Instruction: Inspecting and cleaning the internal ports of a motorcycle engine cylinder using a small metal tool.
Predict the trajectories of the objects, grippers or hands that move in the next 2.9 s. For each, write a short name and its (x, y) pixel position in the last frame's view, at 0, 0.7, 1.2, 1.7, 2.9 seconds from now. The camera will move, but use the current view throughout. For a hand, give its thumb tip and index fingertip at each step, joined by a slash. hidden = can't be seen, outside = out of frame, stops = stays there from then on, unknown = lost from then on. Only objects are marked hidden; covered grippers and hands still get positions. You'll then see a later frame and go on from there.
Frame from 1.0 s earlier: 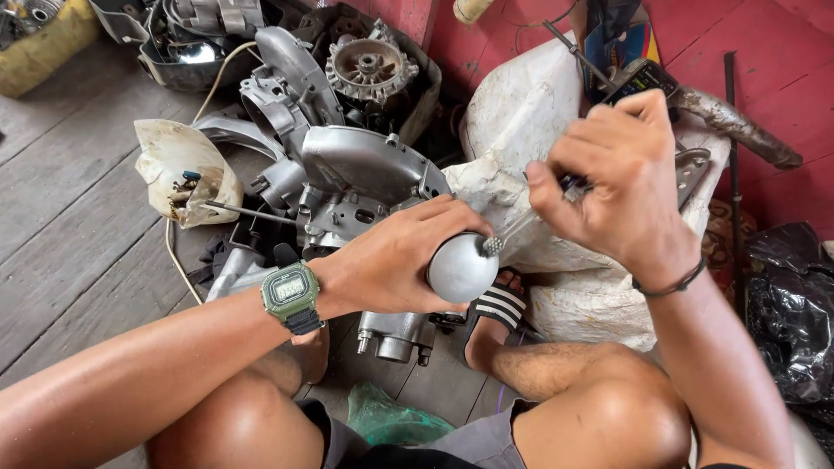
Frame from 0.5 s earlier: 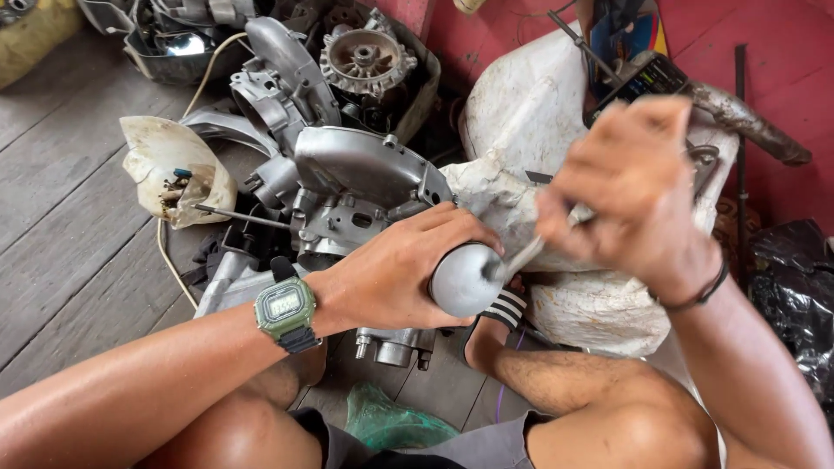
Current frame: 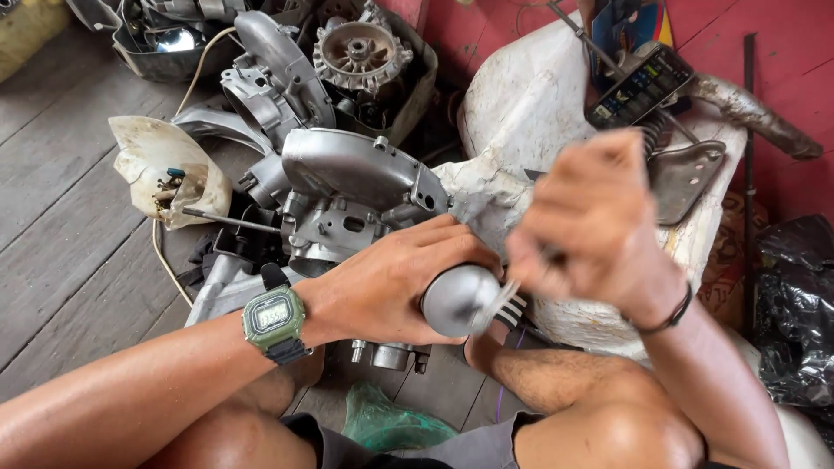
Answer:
small wire brush: (511, 287) (517, 260) (519, 247) (507, 270) (450, 252)
silver domed piston: (460, 300) (452, 287) (458, 280) (457, 277) (449, 219)
left hand: (494, 340)/(493, 275) (489, 314)/(486, 260) (480, 295)/(487, 250) (487, 296)/(485, 243) (480, 267)/(451, 211)
right hand: (519, 226)/(560, 252) (519, 206)/(554, 224) (536, 187)/(562, 220) (508, 211)/(536, 241) (480, 268)/(469, 237)

